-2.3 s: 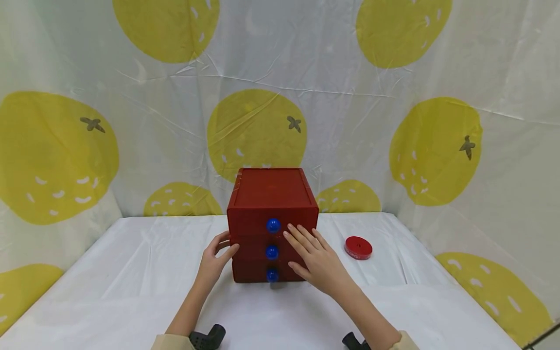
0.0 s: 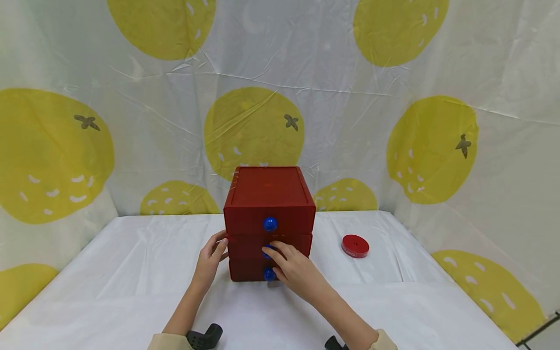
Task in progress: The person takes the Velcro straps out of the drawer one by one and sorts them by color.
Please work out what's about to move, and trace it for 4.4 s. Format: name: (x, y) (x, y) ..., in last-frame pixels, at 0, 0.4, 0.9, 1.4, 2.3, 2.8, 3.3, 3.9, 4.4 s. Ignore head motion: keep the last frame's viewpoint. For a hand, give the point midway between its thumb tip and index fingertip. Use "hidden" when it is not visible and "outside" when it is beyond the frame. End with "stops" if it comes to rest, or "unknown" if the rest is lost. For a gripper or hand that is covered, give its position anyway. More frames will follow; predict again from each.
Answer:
red drawer with blue knob: (270, 249) (269, 250) (269, 254) (270, 258) (270, 264) (271, 269) (271, 275) (271, 281) (272, 292)
right hand: (273, 262) (273, 262) (272, 267) (272, 272) (273, 275) (273, 278) (273, 288) (274, 295) (272, 306)

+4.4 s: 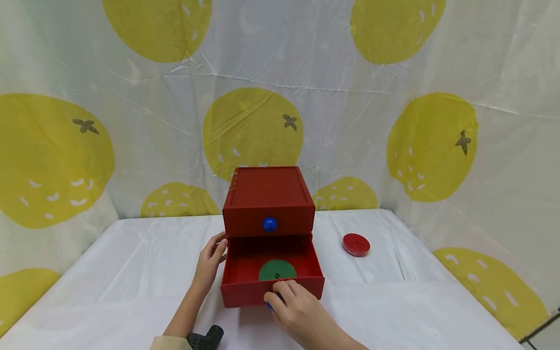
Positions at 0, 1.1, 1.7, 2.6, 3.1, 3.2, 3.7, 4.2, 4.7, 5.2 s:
red drawer with blue knob: (272, 293) (274, 309) (274, 314) stops
green Velcro strap roll: (277, 273) (277, 273) (277, 273) (277, 273) (277, 273) (277, 273) (277, 273) (277, 273) (278, 292) (279, 294)
right hand: (272, 306) (267, 333) (267, 340) (265, 317) (282, 279) (282, 278) (284, 290) (285, 302) stops

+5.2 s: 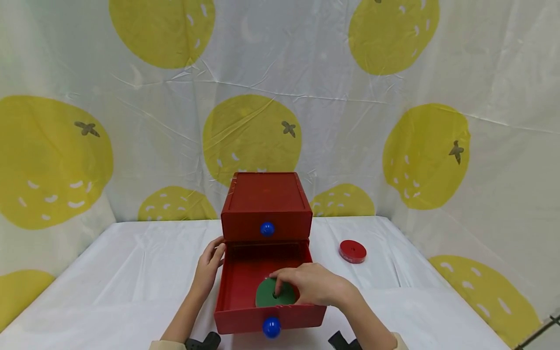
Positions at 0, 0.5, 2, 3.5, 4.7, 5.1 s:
green Velcro strap roll: (276, 294) (278, 292) (297, 261) (328, 245) (350, 249) (353, 255)
right hand: (285, 306) (285, 303) (307, 271) (335, 253) (355, 255) (358, 261)

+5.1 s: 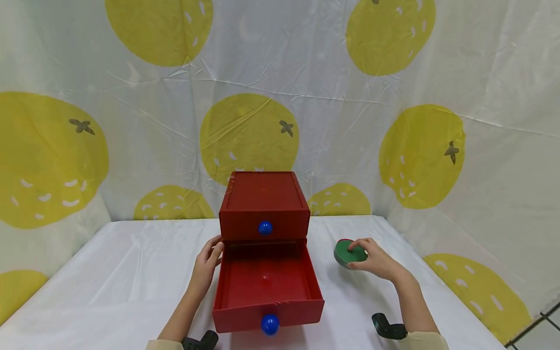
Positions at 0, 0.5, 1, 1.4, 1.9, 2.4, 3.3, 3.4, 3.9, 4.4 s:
green Velcro strap roll: (350, 254) (353, 263) (356, 268) (357, 270) stops
right hand: (355, 260) (357, 270) (361, 273) (363, 275) (365, 275) (366, 273) (359, 246) (358, 241) (356, 229) (346, 228)

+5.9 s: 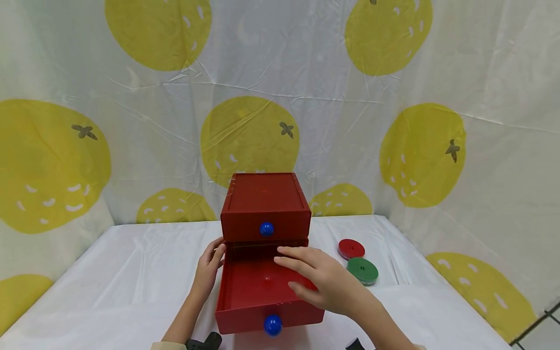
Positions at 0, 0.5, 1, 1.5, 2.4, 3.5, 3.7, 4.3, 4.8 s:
red drawer with blue knob: (271, 318) (271, 318) (271, 318) (271, 317) (271, 300) (267, 255) stops
right hand: (287, 276) (261, 313) (250, 339) (250, 341) (257, 312) (288, 270) stops

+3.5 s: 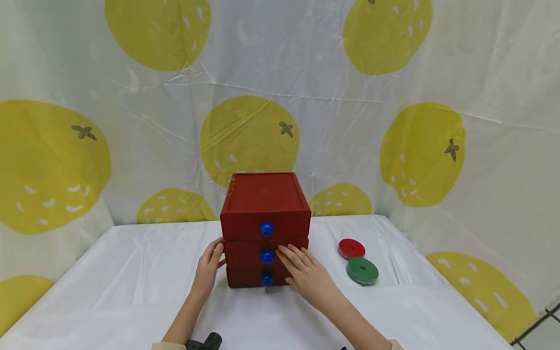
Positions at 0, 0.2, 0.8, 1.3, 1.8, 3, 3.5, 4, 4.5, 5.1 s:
right hand: (287, 269) (289, 268) (289, 268) (288, 269) (281, 274) (282, 297) (281, 295) (273, 292) stops

